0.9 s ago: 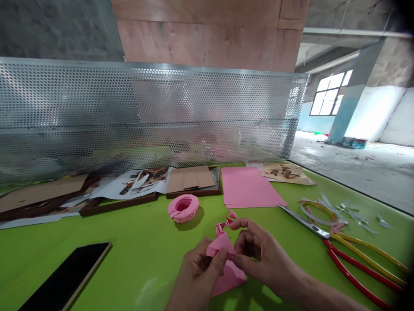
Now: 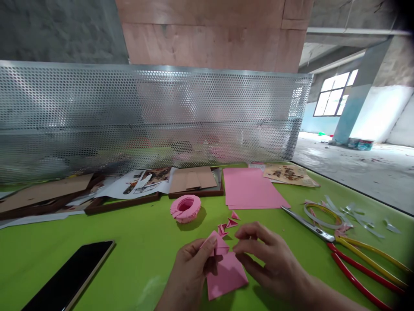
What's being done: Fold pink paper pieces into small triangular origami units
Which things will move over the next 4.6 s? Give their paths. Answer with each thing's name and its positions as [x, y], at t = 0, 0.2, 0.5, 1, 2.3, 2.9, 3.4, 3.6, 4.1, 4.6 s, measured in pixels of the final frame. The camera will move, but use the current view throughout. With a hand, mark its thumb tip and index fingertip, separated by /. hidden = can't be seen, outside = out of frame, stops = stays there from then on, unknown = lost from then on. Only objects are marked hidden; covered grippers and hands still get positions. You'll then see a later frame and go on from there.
folded pink origami unit: [218, 244] [221, 248] [223, 249] [223, 250] [219, 247] [222, 249] [220, 246] [223, 250] [225, 256] [224, 255]
left hand: [221, 238]/[224, 257] [221, 241]/[226, 263] [225, 244]/[229, 259] [231, 247]/[235, 271] [226, 245]/[227, 271] [233, 249]/[234, 275] [230, 245]/[232, 270] [237, 250]/[231, 282] [235, 260]/[239, 271] [238, 259]/[234, 277]
right hand: [243, 255]/[234, 255] [240, 261]/[232, 261] [241, 258]/[235, 261] [241, 259]/[235, 260] [235, 252]/[235, 253] [234, 255]/[240, 263] [237, 254]/[235, 252] [236, 254]/[236, 261] [238, 258]/[240, 267] [237, 258]/[240, 268]

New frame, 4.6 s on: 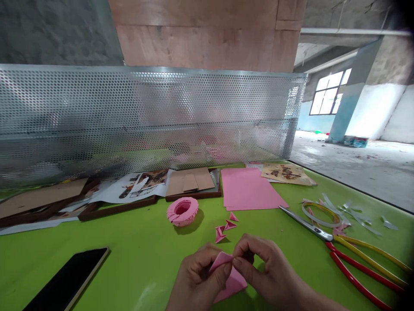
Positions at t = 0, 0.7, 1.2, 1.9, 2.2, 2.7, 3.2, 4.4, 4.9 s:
folded pink origami unit: [222, 260] [225, 246] [224, 241] [228, 242] [228, 240] [231, 242] [232, 243] [235, 254] [235, 255]
left hand: [235, 264]/[232, 283] [218, 240]/[228, 252] [224, 246]/[220, 263] [228, 251]/[224, 271] [231, 253]/[227, 272] [231, 258]/[234, 270] [234, 256]/[231, 272] [230, 261]/[226, 277] [229, 264]/[227, 283]
right hand: [235, 263]/[238, 273] [234, 244]/[246, 260] [240, 257]/[234, 254] [237, 266]/[230, 268] [232, 258]/[229, 260] [225, 257]/[234, 239] [228, 259]/[230, 233] [238, 272]/[234, 275] [229, 266]/[235, 260]

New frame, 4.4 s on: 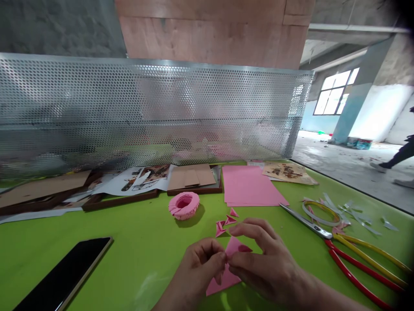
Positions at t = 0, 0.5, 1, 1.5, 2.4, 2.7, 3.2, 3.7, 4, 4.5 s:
folded pink origami unit: [235, 247] [235, 248] [240, 244] [231, 239] [228, 244] [228, 245] [228, 243] [230, 239] [230, 240] [227, 244]
left hand: [230, 253]/[226, 268] [229, 256]/[227, 274] [240, 258]/[237, 269] [227, 248]/[225, 264] [239, 247]/[239, 269] [232, 246]/[237, 267] [229, 240]/[232, 265] [233, 247]/[238, 262] [235, 251]/[239, 257] [230, 245]/[230, 265]
right hand: [237, 264]/[234, 267] [229, 258]/[235, 252] [231, 251]/[230, 230] [234, 237]/[230, 241] [232, 244]/[233, 254] [232, 244]/[234, 257] [230, 248]/[229, 259] [231, 254]/[230, 254] [229, 257]/[229, 259] [230, 257]/[232, 266]

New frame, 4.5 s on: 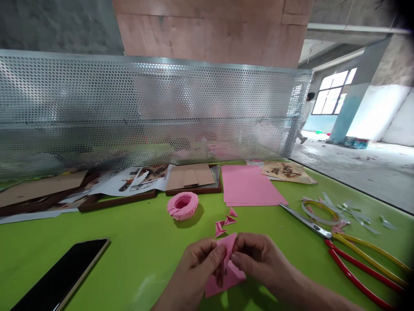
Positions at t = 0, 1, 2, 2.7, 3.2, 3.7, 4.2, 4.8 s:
folded pink origami unit: [227, 245] [227, 250] [230, 244] [233, 243] [235, 238] [235, 236] [232, 239] [228, 242]
left hand: [230, 246]/[230, 266] [239, 253]/[245, 264] [238, 250]/[243, 259] [240, 252]/[230, 273] [237, 250]/[234, 263] [229, 246]/[228, 272] [233, 248]/[227, 266] [222, 247]/[219, 264]
right hand: [230, 259]/[232, 267] [230, 262]/[228, 270] [232, 252]/[228, 258] [230, 255]/[228, 260] [231, 245]/[229, 254] [230, 244]/[228, 251] [228, 249]/[226, 255] [232, 249]/[228, 250]

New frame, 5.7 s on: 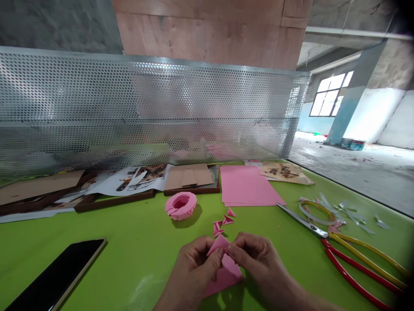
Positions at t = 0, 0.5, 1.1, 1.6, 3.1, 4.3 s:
folded pink origami unit: [220, 244] [223, 249] [231, 255] [229, 253] [223, 246] [227, 248]
left hand: [230, 242]/[232, 260] [231, 249]/[228, 263] [234, 247]/[234, 270] [238, 253]/[233, 271] [228, 245]/[234, 256] [224, 256]/[234, 245]
right hand: [228, 249]/[230, 266] [223, 256]/[228, 260] [229, 243]/[233, 252] [226, 251]/[229, 259] [237, 252]/[220, 240] [234, 252]/[231, 252]

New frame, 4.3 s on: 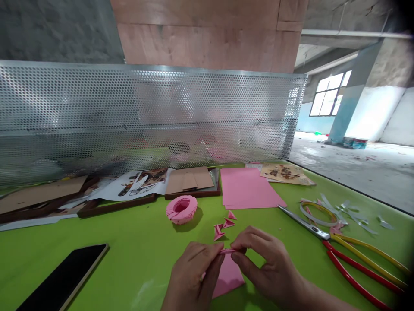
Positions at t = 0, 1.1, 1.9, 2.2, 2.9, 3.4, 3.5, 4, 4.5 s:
folded pink origami unit: [227, 251] [226, 251] [223, 254] [228, 253] [233, 229] stops
small stack of pink paper rectangles: [225, 276] [225, 276] [225, 276] [225, 276] [225, 276] [225, 276] [225, 276] [223, 255] [223, 270]
left hand: [224, 259]/[234, 248] [231, 253]/[229, 276] [217, 262]/[224, 250] [216, 265]/[225, 263] [205, 242]/[209, 240] [203, 241]/[207, 237] [203, 241]/[208, 237] [212, 241]/[219, 249] [215, 247]/[211, 276]
right hand: [234, 255]/[231, 255] [225, 248]/[231, 260] [230, 260]/[225, 257] [231, 260]/[224, 242] [237, 227]/[235, 232] [231, 283]/[231, 272] [232, 280]/[231, 267] [228, 249]/[232, 254] [230, 241]/[233, 262]

